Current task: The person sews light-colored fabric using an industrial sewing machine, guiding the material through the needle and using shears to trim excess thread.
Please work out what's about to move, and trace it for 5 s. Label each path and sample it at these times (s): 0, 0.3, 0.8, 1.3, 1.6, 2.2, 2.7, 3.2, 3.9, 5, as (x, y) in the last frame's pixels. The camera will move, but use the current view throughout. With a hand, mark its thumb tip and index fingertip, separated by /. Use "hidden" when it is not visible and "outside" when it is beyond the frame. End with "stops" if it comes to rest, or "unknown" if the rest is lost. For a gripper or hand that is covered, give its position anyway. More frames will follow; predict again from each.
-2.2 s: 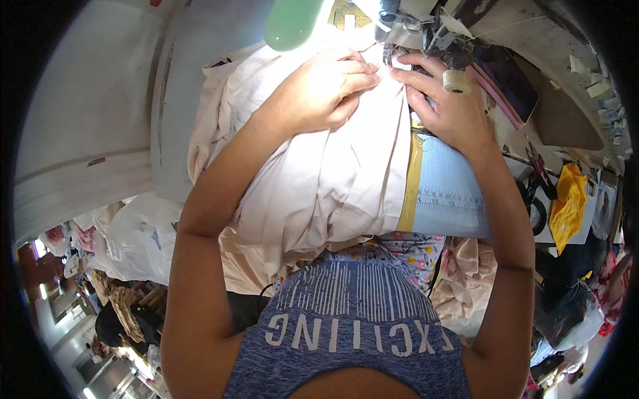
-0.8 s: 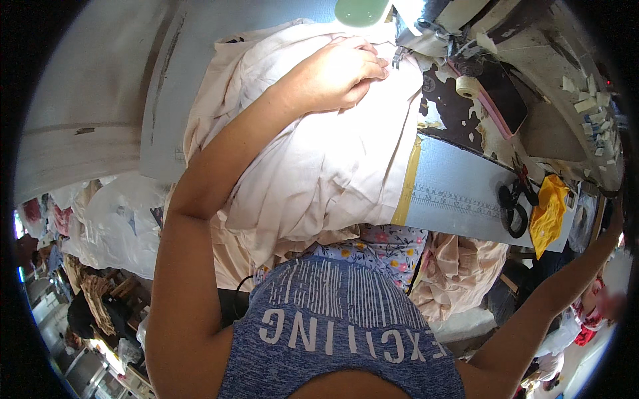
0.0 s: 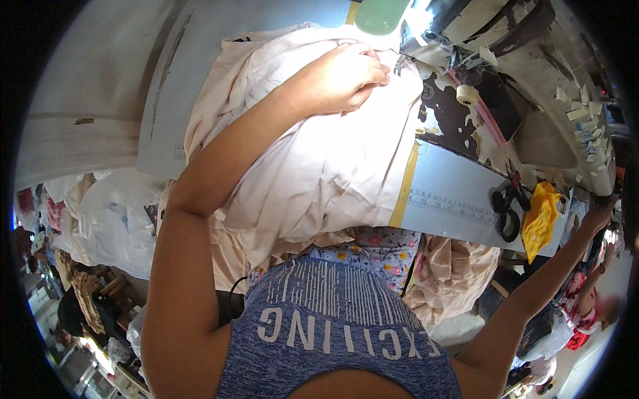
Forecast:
light cream fabric garment: (324, 155) (327, 152) (325, 153) (323, 152) (323, 156) (316, 165) (319, 176) (323, 263) stops
left hand: (364, 86)/(382, 79) (367, 84)/(384, 78) (365, 86)/(380, 81) (368, 86)/(381, 82) (367, 84)/(380, 81) (368, 86)/(381, 80) (371, 82)/(380, 73) (405, 116)/(407, 110) (363, 88)/(370, 81) (343, 240)/(348, 235)
right hand: (605, 195)/(608, 190) (596, 196)/(602, 192) (594, 210)/(590, 203) (552, 195)/(565, 186) (551, 193)/(555, 187) (568, 207)/(568, 195) (587, 226)/(580, 209) (451, 163)/(446, 151) (323, 197)/(322, 188) (426, 284)/(434, 288)

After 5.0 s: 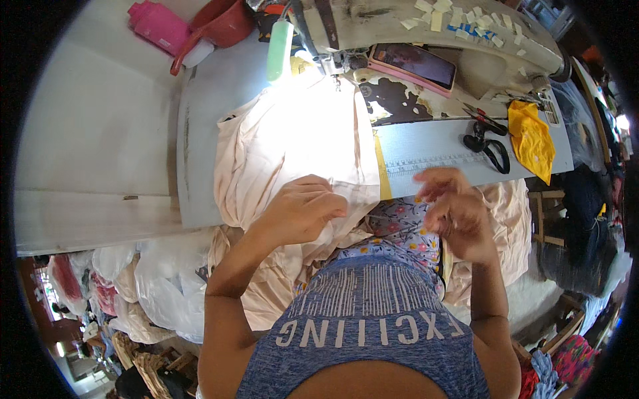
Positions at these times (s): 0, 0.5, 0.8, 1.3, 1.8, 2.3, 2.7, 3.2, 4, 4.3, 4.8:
red thread snips with black strap: (479, 116) (477, 115) (471, 108) (371, 157) (466, 110) (472, 103) stops
left hand: (341, 218)/(340, 211) (306, 226)/(306, 230) (317, 142)/(312, 137) (348, 138)/(343, 133) (341, 118)/(335, 114) (328, 89)/(328, 85) (329, 89)/(327, 85) stops
right hand: (423, 228)/(427, 226) (476, 116)/(481, 106) (468, 106)/(467, 100) (370, 138)/(369, 165) (451, 110)/(459, 96) (390, 103)/(388, 97) (347, 94)/(349, 91) (346, 95)/(350, 86) (347, 92)/(348, 88) (345, 90)/(345, 85) (340, 89)/(344, 84)

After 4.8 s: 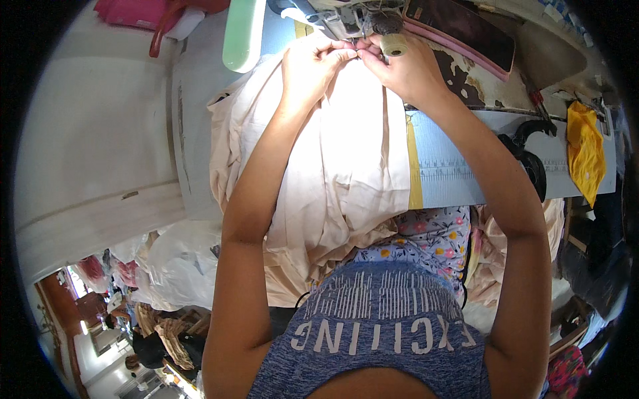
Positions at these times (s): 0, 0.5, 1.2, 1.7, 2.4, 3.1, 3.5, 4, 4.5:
left hand: (354, 53)/(348, 53) (358, 57)/(351, 53) (357, 80)/(357, 77) (356, 90)/(364, 84) (358, 93)/(365, 87) (317, 128)/(319, 94) (265, 167)/(239, 144) (259, 163)/(225, 147) (271, 178)/(238, 162)
right hand: (363, 54)/(369, 48) (366, 55)/(372, 50) (578, 112)/(592, 98) (580, 115)/(579, 106) (580, 116)/(591, 105) (565, 124)/(569, 113) (437, 104)/(453, 83) (478, 59)/(493, 33) (421, 189)/(439, 180)

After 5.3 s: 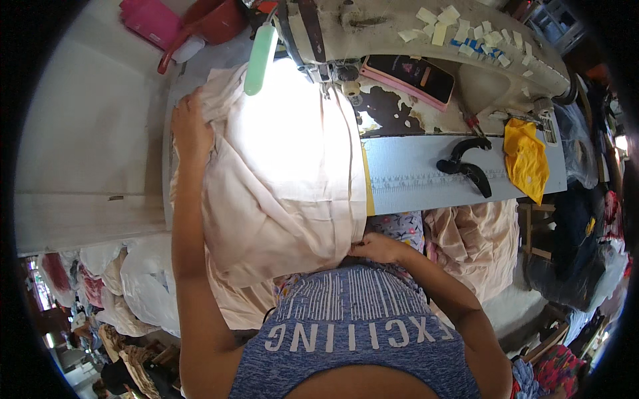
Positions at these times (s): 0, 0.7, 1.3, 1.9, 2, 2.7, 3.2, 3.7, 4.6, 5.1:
light cream fabric garment: (280, 185) (276, 193) (281, 188) (290, 174) (290, 174) (296, 173) (294, 171) (286, 167) (286, 169) (294, 172)
left hand: (205, 120)/(200, 87) (293, 143)/(314, 117) (324, 138)/(330, 131) (325, 145)/(349, 139) (326, 144)/(348, 139) (305, 149)/(315, 138) (311, 143)/(323, 134) (313, 135)/(318, 129) (308, 138)/(319, 129) (317, 145)/(321, 130)
right hand: (341, 250)/(340, 249) (349, 247)/(359, 256) (351, 122)/(362, 121) (357, 139)/(354, 131) (356, 139)/(354, 132) (355, 154)/(342, 144) (361, 154)/(354, 139) (353, 143)/(343, 132) (346, 159)/(344, 152) (343, 172)/(344, 166)

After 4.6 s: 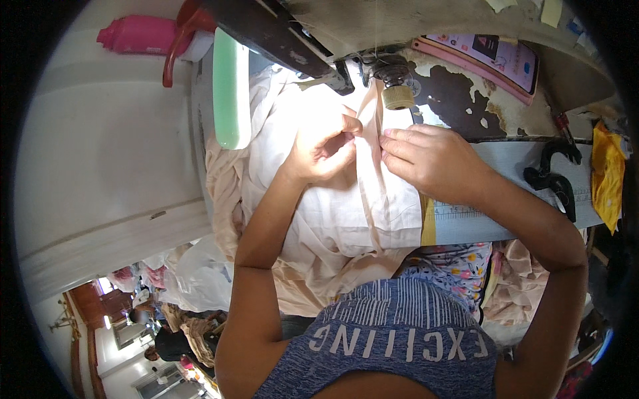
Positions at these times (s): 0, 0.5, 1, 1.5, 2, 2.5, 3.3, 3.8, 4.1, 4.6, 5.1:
light cream fabric garment: (319, 199) (326, 201) (327, 200) (328, 201) (326, 203) (308, 208) (318, 210) (321, 210) (321, 211) (325, 203) (328, 202)
left hand: (349, 142)/(362, 132) (363, 148)/(366, 130) (355, 150)/(372, 136) (357, 152)/(365, 138) (359, 154)/(370, 141) (359, 149)/(365, 139) (372, 160)/(373, 137) (376, 164)/(381, 132) (378, 163)/(377, 124) (372, 146)/(378, 116) (363, 128)/(367, 107)
right hand: (401, 169)/(398, 159) (397, 186)/(398, 177) (395, 186)/(398, 181) (395, 187)/(397, 184) (400, 193)/(398, 186) (391, 154)/(367, 119) (394, 167)/(388, 117) (397, 164)/(396, 122) (399, 158)/(398, 122) (395, 147)/(401, 111) (396, 138)/(402, 99)

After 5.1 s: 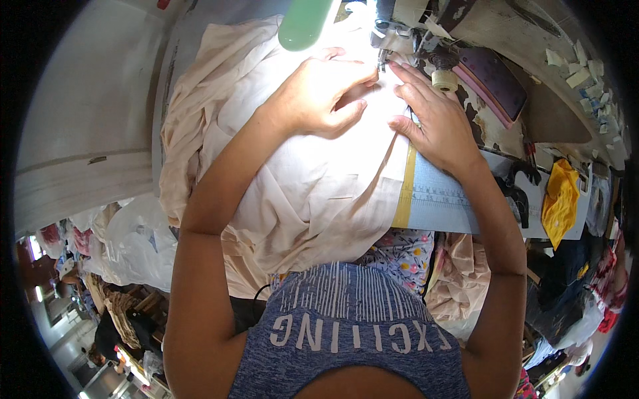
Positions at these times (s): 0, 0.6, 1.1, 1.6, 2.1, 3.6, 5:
light cream fabric garment: (300, 170) (297, 163) (286, 171) (290, 151) (296, 165) (299, 168) (274, 148)
left hand: (358, 103)/(368, 84) (351, 90)/(366, 74) (349, 103)/(357, 81) (251, 90)/(262, 59) (350, 113)/(360, 103) (345, 131)/(357, 120) (369, 126)/(375, 113)
right hand: (387, 121)/(399, 88) (390, 114)/(402, 79) (394, 106)/(400, 80) (395, 124)/(392, 99) (396, 126)/(388, 112) (399, 140)/(390, 121) (407, 123)/(392, 103)

